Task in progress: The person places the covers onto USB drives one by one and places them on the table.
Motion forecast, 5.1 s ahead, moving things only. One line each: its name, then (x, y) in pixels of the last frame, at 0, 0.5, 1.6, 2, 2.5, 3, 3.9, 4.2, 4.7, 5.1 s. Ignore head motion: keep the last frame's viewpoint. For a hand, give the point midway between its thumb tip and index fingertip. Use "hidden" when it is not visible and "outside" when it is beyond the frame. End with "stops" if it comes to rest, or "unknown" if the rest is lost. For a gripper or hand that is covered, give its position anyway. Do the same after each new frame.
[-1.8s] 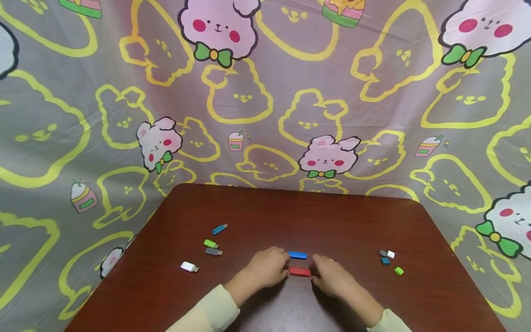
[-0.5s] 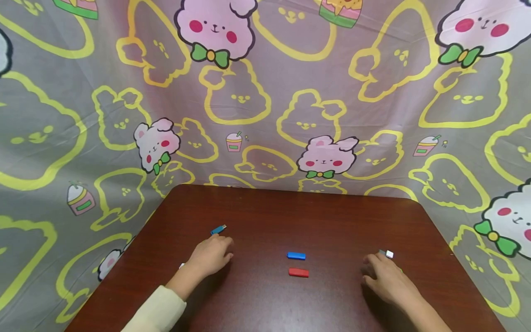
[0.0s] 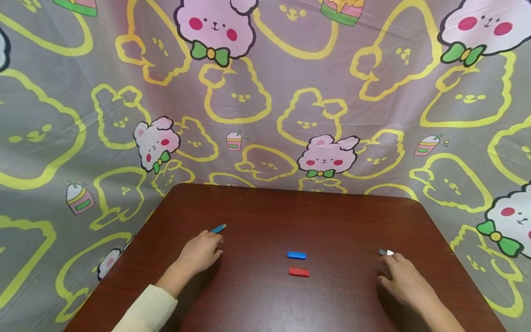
green USB drive: (210, 244) (210, 244) (210, 245) (210, 245) (210, 244) (210, 243) (231, 242) (241, 246) (250, 250) (263, 256)
green USB cap: hidden hidden (397, 271) (397, 271) (396, 270) (397, 272) (374, 264) (364, 264) (356, 265) (342, 266)
left hand: (221, 250) (211, 248) (207, 246) (206, 247) (207, 246) (207, 247) (230, 248) (239, 251) (248, 254) (260, 259)
right hand: (380, 272) (390, 273) (393, 273) (394, 273) (394, 273) (395, 274) (373, 268) (364, 270) (356, 269) (341, 271)

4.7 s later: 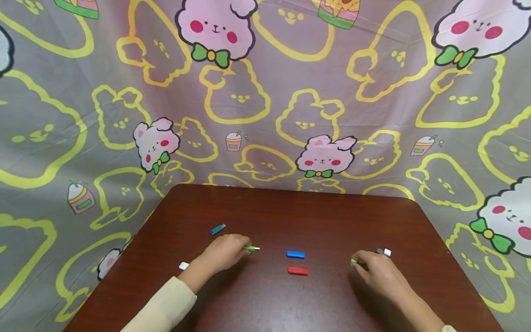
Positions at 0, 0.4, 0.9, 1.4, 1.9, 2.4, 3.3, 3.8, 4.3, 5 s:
green USB drive: (250, 248) (263, 254) (273, 255) (285, 258) (290, 260) (292, 260) (296, 261) (300, 261) (302, 261) (312, 259)
green USB cap: (353, 262) (340, 263) (334, 264) (323, 263) (318, 263) (311, 262) (309, 262) (308, 261) (308, 261) (320, 259)
left hand: (247, 253) (259, 258) (270, 259) (283, 261) (288, 262) (291, 262) (294, 263) (296, 263) (298, 265) (304, 261)
right hand: (353, 266) (339, 269) (333, 269) (323, 267) (317, 267) (310, 267) (306, 267) (306, 266) (307, 266) (319, 262)

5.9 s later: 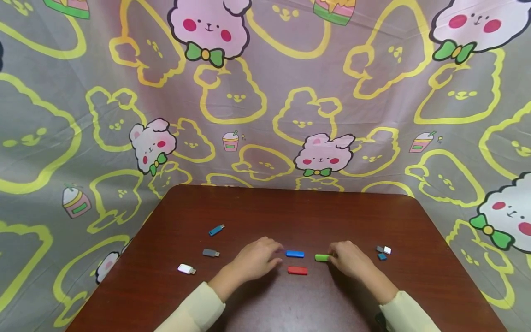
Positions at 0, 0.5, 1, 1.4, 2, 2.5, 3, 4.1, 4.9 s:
teal USB drive: (217, 230) (217, 230) (217, 230) (218, 229) (220, 227) (218, 228) (218, 228) (223, 228) (250, 240)
teal USB cap: (382, 256) (382, 256) (382, 256) (382, 256) (382, 256) (381, 257) (381, 255) (372, 254) (347, 258)
left hand: (282, 257) (272, 254) (258, 247) (239, 235) (222, 226) (217, 227) (217, 230) (223, 231) (253, 243)
right hand: (329, 260) (328, 258) (329, 256) (352, 255) (381, 260) (382, 259) (383, 258) (370, 258) (347, 260)

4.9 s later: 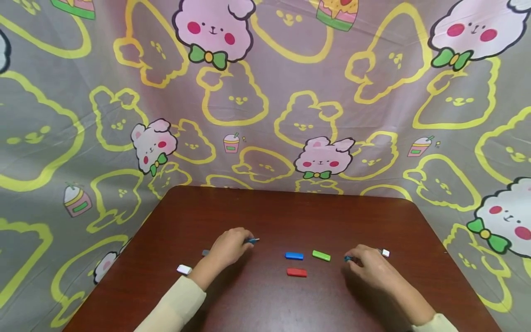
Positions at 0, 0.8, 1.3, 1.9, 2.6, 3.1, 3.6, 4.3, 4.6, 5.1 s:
teal USB drive: (251, 241) (279, 255) (286, 257) (295, 260) (299, 261) (303, 260) (304, 258) (307, 259) (315, 262) (323, 269)
teal USB cap: (348, 259) (323, 263) (320, 263) (312, 261) (310, 262) (308, 260) (311, 258) (314, 260) (325, 263) (332, 269)
left hand: (253, 244) (279, 260) (287, 261) (297, 263) (300, 264) (298, 262) (301, 261) (304, 261) (291, 260) (270, 262)
right hand: (347, 262) (321, 266) (318, 267) (311, 264) (308, 266) (307, 265) (307, 262) (310, 263) (323, 266) (330, 272)

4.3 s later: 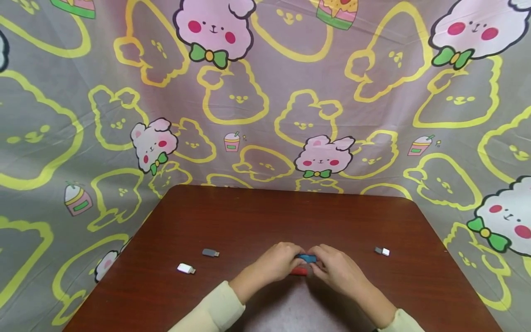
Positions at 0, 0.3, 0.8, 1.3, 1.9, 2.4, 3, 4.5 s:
teal USB drive: (307, 258) (316, 261) (323, 267) stops
teal USB cap: (314, 259) (325, 262) (332, 267) (332, 269) stops
left hand: (304, 260) (291, 259) (271, 261) (261, 263) (248, 263) (229, 255) (224, 250) (211, 254)
right hand: (310, 262) (323, 265) (330, 270) (331, 273) (338, 271) (361, 265) (381, 256) (377, 252)

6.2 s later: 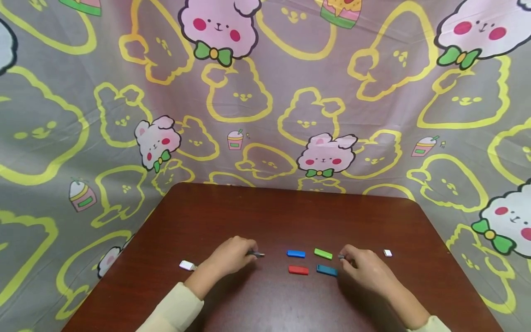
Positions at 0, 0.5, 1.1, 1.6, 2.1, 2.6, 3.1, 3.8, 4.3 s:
gray USB drive: (256, 254) (269, 255) (280, 258) (289, 257) (293, 258) (293, 258) (295, 259) (300, 259) (303, 258)
gray USB cap: (341, 256) (324, 257) (314, 259) (306, 258) (302, 259) (303, 259) (302, 259) (305, 259) (309, 259)
left hand: (255, 258) (268, 259) (280, 260) (286, 260) (290, 261) (292, 261) (293, 262) (297, 261) (299, 260)
right hand: (341, 261) (324, 263) (314, 264) (306, 263) (304, 265) (303, 264) (302, 265) (304, 263) (307, 260)

